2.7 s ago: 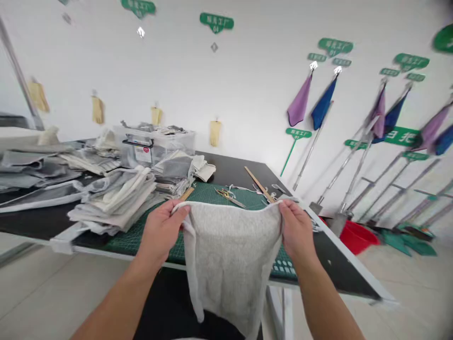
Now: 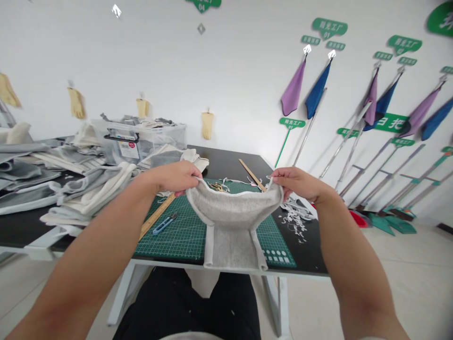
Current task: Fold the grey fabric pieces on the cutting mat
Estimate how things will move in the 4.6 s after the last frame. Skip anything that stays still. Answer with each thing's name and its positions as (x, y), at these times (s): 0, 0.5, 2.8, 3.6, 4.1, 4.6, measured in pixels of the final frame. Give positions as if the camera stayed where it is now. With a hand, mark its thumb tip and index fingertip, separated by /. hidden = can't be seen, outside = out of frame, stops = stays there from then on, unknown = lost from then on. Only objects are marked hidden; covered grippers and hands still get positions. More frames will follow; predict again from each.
light grey fabric piece: (234, 219) (226, 180) (238, 217) (239, 215) (237, 216) (237, 228)
right hand: (269, 183)/(271, 185) (270, 140)/(267, 142) (270, 201)/(269, 200) (262, 225)/(269, 236) (267, 233)/(268, 243) (276, 251)/(282, 264)

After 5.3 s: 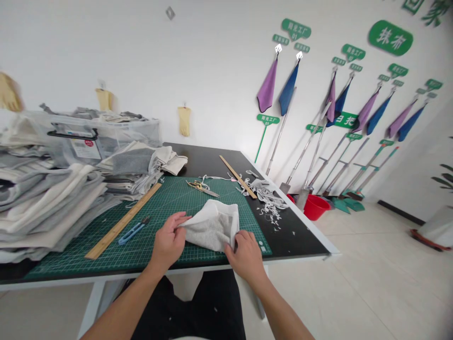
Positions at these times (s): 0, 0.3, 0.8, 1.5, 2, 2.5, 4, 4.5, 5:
light grey fabric piece: (212, 226) (206, 221) (211, 225) (200, 244) (203, 252) (206, 238) (204, 249) (205, 251) (205, 254)
left hand: (182, 226)/(185, 213) (169, 216)/(168, 212) (158, 180)/(152, 177) (181, 197)/(177, 193) (183, 201)/(184, 206) (197, 239)/(197, 228) (169, 221)/(168, 220) (169, 224)/(165, 208) (161, 232)/(161, 229)
right hand: (231, 243)/(233, 246) (241, 232)/(236, 230) (260, 208)/(258, 203) (233, 229)/(239, 219) (225, 235)/(218, 236) (229, 215)/(223, 215) (245, 222)/(250, 229) (245, 224)/(245, 217) (248, 223)/(251, 224)

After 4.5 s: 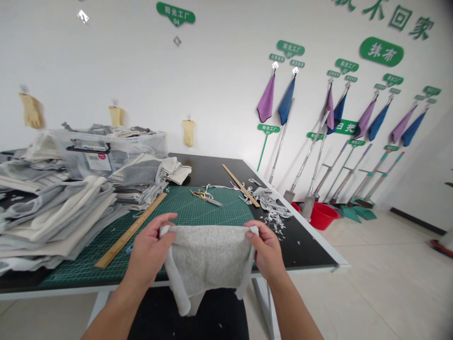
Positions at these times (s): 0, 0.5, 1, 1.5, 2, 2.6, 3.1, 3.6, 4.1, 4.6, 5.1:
light grey fabric piece: (210, 259) (209, 262) (209, 255) (213, 243) (213, 233) (212, 236) (209, 233) (210, 228) (210, 234) (211, 234) (208, 240)
left hand: (175, 232)/(171, 217) (167, 240)/(168, 238) (168, 228)/(168, 225) (188, 205)/(186, 207) (190, 203)/(188, 205) (197, 212)/(199, 205) (196, 248)/(193, 251) (200, 244)/(206, 243) (195, 246)/(191, 245) (182, 247)/(192, 239) (191, 275)/(192, 250)
right hand: (247, 232)/(247, 226) (251, 232)/(253, 233) (256, 229)/(257, 227) (241, 212)/(239, 212) (237, 209)/(235, 208) (228, 216)/(226, 210) (208, 250)/(209, 237) (205, 249)/(207, 235) (220, 251)/(227, 234) (229, 250)/(231, 237) (225, 275)/(226, 250)

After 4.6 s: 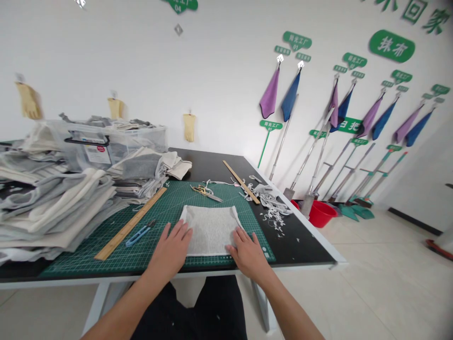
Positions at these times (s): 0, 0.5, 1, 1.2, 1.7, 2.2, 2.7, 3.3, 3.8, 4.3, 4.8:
light grey fabric piece: (210, 230) (207, 235) (208, 239) (208, 235) (217, 244) (222, 247) (223, 245) (223, 238) (225, 241) (227, 245) (223, 243)
left hand: (182, 241)/(191, 234) (190, 269)/(192, 245) (192, 276)/(196, 263) (203, 279)/(206, 267) (200, 293)/(207, 250) (190, 276)/(201, 265) (186, 279)/(200, 267) (192, 268)/(205, 257) (192, 271)/(208, 255) (190, 275)/(208, 269) (192, 274)/(214, 258)
right hand: (229, 245)/(231, 233) (224, 270)/(226, 245) (202, 284)/(205, 250) (202, 279)/(198, 254) (232, 274)/(214, 263) (247, 269)/(230, 254) (246, 266)/(232, 255) (240, 244)/(232, 231) (250, 254)/(241, 236) (251, 269)/(245, 258) (251, 262)/(240, 251)

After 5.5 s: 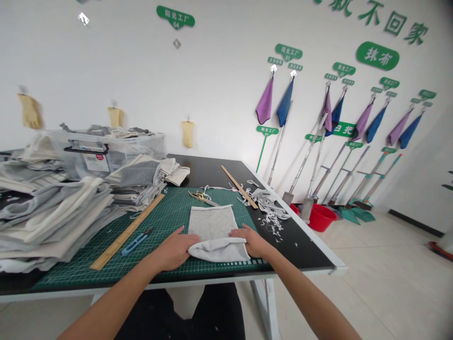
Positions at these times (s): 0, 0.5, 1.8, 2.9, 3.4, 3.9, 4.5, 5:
light grey fabric piece: (215, 233) (215, 248) (215, 227) (216, 223) (215, 223) (216, 226) (215, 229) (218, 227)
left hand: (190, 250)/(204, 245) (186, 261)/(201, 247) (196, 223)/(193, 229) (198, 216)/(193, 217) (201, 213)/(194, 217) (197, 214)/(193, 215) (200, 221)/(193, 216) (212, 236)/(210, 235)
right hand: (237, 245)/(228, 240) (237, 265)/(225, 249) (237, 221)/(237, 233) (235, 214)/(237, 221) (233, 218)/(236, 223) (235, 216)/(238, 220) (234, 232)/(227, 222) (235, 212)/(238, 220)

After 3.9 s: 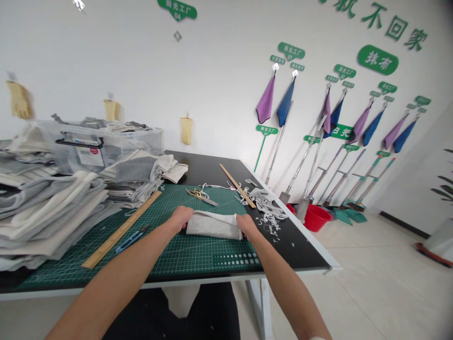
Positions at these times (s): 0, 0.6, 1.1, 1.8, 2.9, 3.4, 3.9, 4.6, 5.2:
light grey fabric piece: (214, 225) (213, 227) (216, 226) (214, 228) (198, 216) (176, 209) (166, 177) (164, 167) (145, 160)
left hand: (195, 212)/(191, 213) (198, 220)/(191, 214) (210, 234)/(208, 234) (208, 233)/(206, 234) (176, 261)/(173, 249) (172, 280)/(170, 261) (171, 281)/(169, 261) (171, 281)/(168, 262) (167, 278)/(166, 263)
right hand: (233, 215)/(236, 219) (232, 231)/(226, 221) (233, 211)/(236, 219) (219, 228)/(217, 226) (205, 209)/(202, 209) (185, 202)/(183, 195) (177, 174)/(178, 172) (171, 164)/(175, 158) (150, 147)/(153, 141)

